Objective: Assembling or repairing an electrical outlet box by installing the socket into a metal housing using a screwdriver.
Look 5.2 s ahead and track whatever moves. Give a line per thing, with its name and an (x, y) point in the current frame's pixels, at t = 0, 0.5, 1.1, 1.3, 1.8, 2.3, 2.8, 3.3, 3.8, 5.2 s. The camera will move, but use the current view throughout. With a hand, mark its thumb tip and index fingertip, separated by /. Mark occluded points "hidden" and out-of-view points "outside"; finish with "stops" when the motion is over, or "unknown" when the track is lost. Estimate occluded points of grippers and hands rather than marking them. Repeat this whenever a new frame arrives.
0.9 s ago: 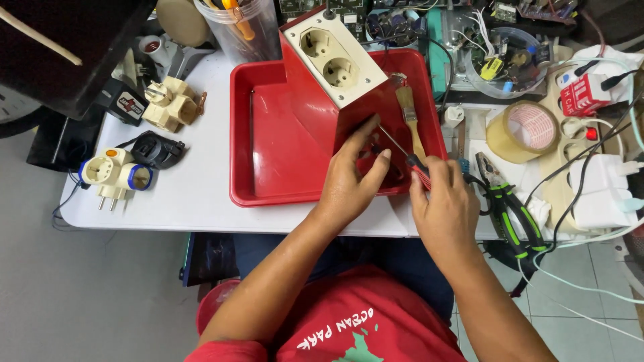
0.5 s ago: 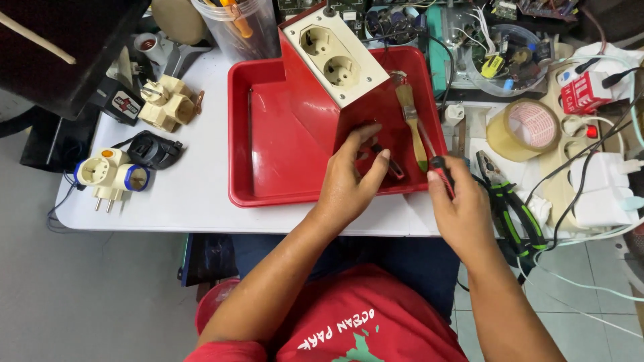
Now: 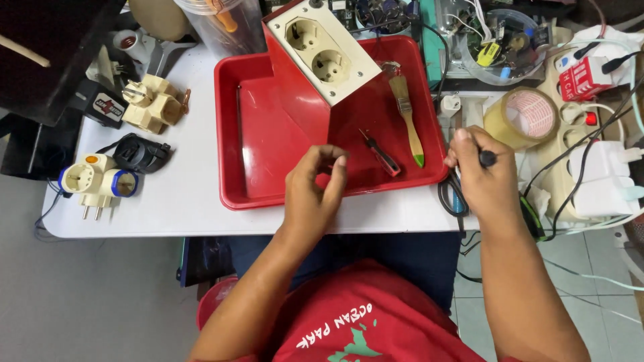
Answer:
red metal outlet box with cream double socket: (322, 74) (322, 74) (322, 74) (322, 74) (322, 74) (322, 74) (322, 74) (322, 74) (321, 71) (305, 67)
long screwdriver with black and red handle: (484, 158) (377, 138) (409, 163) (401, 239) (402, 264) (432, 254) (422, 246) (432, 231) (435, 231) (376, 172)
left hand: (342, 161)/(344, 158) (319, 189)/(316, 193) (319, 214)/(319, 216) (359, 240)/(362, 218) (334, 224)/(337, 223) (239, 83)/(235, 86) (234, 85)/(235, 94) (292, 77)/(240, 8) (347, 127)/(263, 12) (293, 40)/outside
right hand: (454, 133)/(447, 156) (376, 132)/(375, 130) (402, 160)/(401, 153) (376, 229)/(371, 220) (370, 247)/(362, 225) (401, 244)/(392, 233) (394, 247)/(388, 229) (417, 234)/(405, 225) (422, 236)/(412, 225) (383, 190)/(387, 168)

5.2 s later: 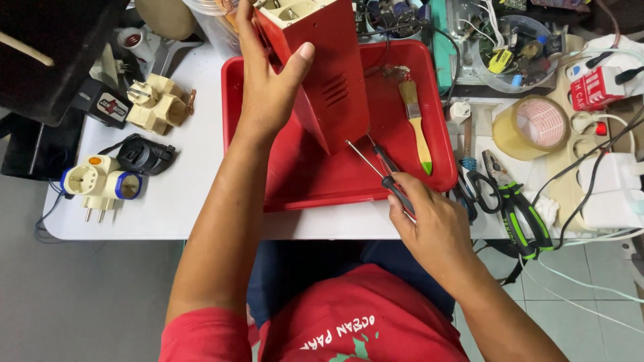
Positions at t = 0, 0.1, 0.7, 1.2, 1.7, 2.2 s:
left hand: (306, 46)/outside (306, 47)/outside (308, 48)/outside (315, 53)/outside (318, 58)/outside (307, 48)/outside

